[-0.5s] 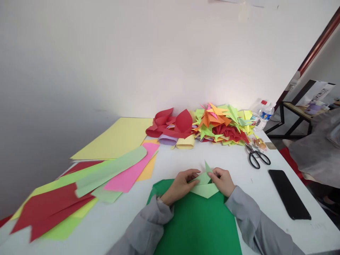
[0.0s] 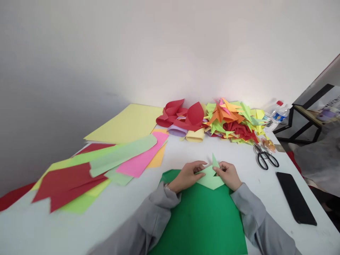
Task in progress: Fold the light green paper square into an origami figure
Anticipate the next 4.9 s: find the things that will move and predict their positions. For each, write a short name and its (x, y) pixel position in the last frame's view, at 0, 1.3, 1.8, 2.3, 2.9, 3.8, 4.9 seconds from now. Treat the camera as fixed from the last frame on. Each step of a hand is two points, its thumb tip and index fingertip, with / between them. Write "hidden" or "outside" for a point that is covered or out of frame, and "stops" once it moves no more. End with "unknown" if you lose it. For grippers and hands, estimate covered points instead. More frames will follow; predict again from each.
left hand: (207, 171)/(209, 163) (208, 181)/(210, 164) (203, 180)/(208, 176) (208, 193)/(213, 185) (209, 191)/(211, 184) (208, 190)/(212, 182) (208, 193)/(213, 184)
right hand: (214, 165)/(218, 171) (218, 169)/(219, 163) (220, 176)/(222, 165) (219, 176)/(226, 165) (216, 191)/(210, 190) (216, 193)/(212, 194) (214, 199)/(210, 194)

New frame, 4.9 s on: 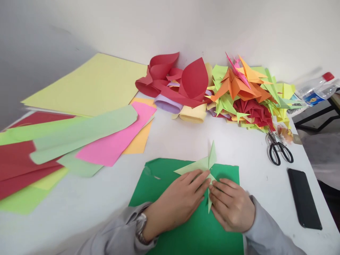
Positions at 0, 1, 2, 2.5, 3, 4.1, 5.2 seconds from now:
light green origami paper: (208, 172) (208, 171) (210, 174) (210, 177) (206, 173) (206, 180) (207, 180)
left hand: (204, 195)/(211, 183) (204, 195)/(212, 181) (208, 185)/(214, 183) (204, 178)/(213, 174) (211, 177)/(208, 155) (215, 176)/(203, 177) (213, 176)/(201, 180)
right hand: (212, 205)/(206, 197) (220, 194)/(209, 188) (221, 193)/(213, 194) (210, 183)/(216, 181) (210, 179)/(213, 174) (215, 174)/(217, 176) (213, 174)/(215, 177)

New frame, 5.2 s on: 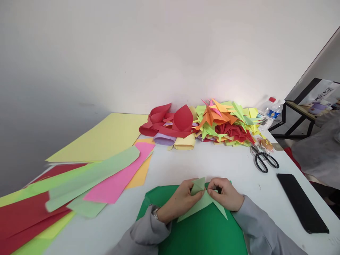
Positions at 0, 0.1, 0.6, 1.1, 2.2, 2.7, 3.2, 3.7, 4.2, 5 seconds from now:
light green origami paper: (202, 198) (203, 197) (201, 195) (202, 195) (203, 195) (201, 195) (206, 205) (206, 206) (206, 204) (201, 199)
left hand: (206, 191)/(196, 197) (205, 189)/(196, 197) (206, 186)/(204, 189) (205, 185)/(193, 191) (206, 184)/(190, 192) (200, 175)/(196, 186) (211, 191)/(203, 198) (213, 201)/(201, 207) (211, 193)/(203, 202) (210, 190)/(203, 197)
right hand: (207, 191)/(210, 195) (207, 190)/(211, 193) (209, 186)/(213, 191) (209, 186)/(216, 191) (207, 188)/(213, 194) (209, 190)/(218, 197) (205, 194)/(214, 198) (208, 189)/(213, 202) (209, 184)/(212, 196) (204, 195)/(210, 199)

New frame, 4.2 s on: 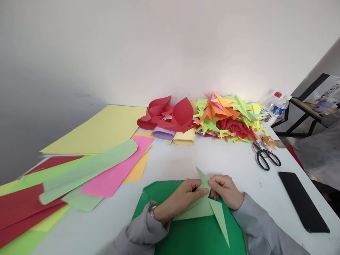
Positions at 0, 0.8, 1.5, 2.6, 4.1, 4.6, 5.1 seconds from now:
light green origami paper: (206, 201) (201, 196) (200, 192) (200, 178) (200, 185) (199, 182) (199, 181)
left hand: (210, 190)/(203, 199) (209, 187)/(203, 194) (207, 184)/(198, 190) (207, 185)/(198, 161) (207, 199)/(201, 163) (207, 195)/(200, 163) (206, 182)/(200, 167)
right hand: (209, 181)/(212, 193) (204, 191)/(209, 196) (211, 181)/(218, 188) (213, 179)/(217, 182) (213, 193)/(209, 194) (213, 191)/(208, 185) (211, 194)/(205, 189)

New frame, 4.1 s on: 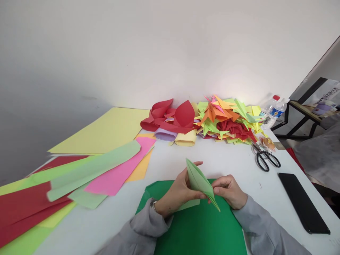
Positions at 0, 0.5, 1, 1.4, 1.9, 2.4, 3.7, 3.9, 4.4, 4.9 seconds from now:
light green origami paper: (200, 184) (200, 181) (200, 180) (200, 181) (209, 166) (204, 173) (205, 175) (205, 175) (206, 181) (206, 180)
left hand: (207, 197)/(202, 163) (207, 194)/(201, 163) (206, 181)/(201, 167) (206, 181)/(193, 159) (214, 194)/(208, 191) (203, 177)/(204, 168) (190, 178)/(192, 174) (199, 191)/(210, 184) (199, 190)/(204, 194) (199, 188)/(203, 192)
right hand: (213, 191)/(209, 193) (213, 189)/(208, 184) (211, 193)/(206, 188) (209, 200)/(207, 188) (216, 180)/(216, 172) (213, 188)/(211, 180) (210, 186)/(208, 184) (213, 189)/(206, 187) (213, 188)/(208, 184) (212, 187)/(203, 184)

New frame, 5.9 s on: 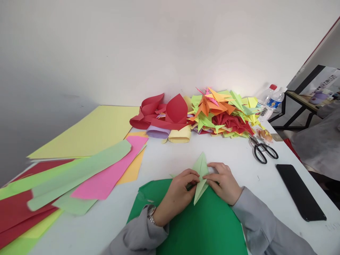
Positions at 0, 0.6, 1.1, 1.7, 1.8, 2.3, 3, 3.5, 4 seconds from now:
left hand: (197, 184)/(200, 187) (197, 182)/(200, 186) (205, 190)/(205, 185) (204, 190)/(203, 179) (201, 186)/(200, 178) (198, 185)/(203, 181) (198, 184)/(206, 178) (199, 186)/(207, 178) (200, 187)/(208, 180)
right hand: (208, 180)/(203, 179) (207, 182)/(202, 181) (206, 180)/(203, 182) (206, 178)/(207, 182) (207, 178)/(207, 181) (212, 179)/(211, 176) (216, 184)/(208, 185) (215, 184)/(210, 187) (214, 185)/(215, 189)

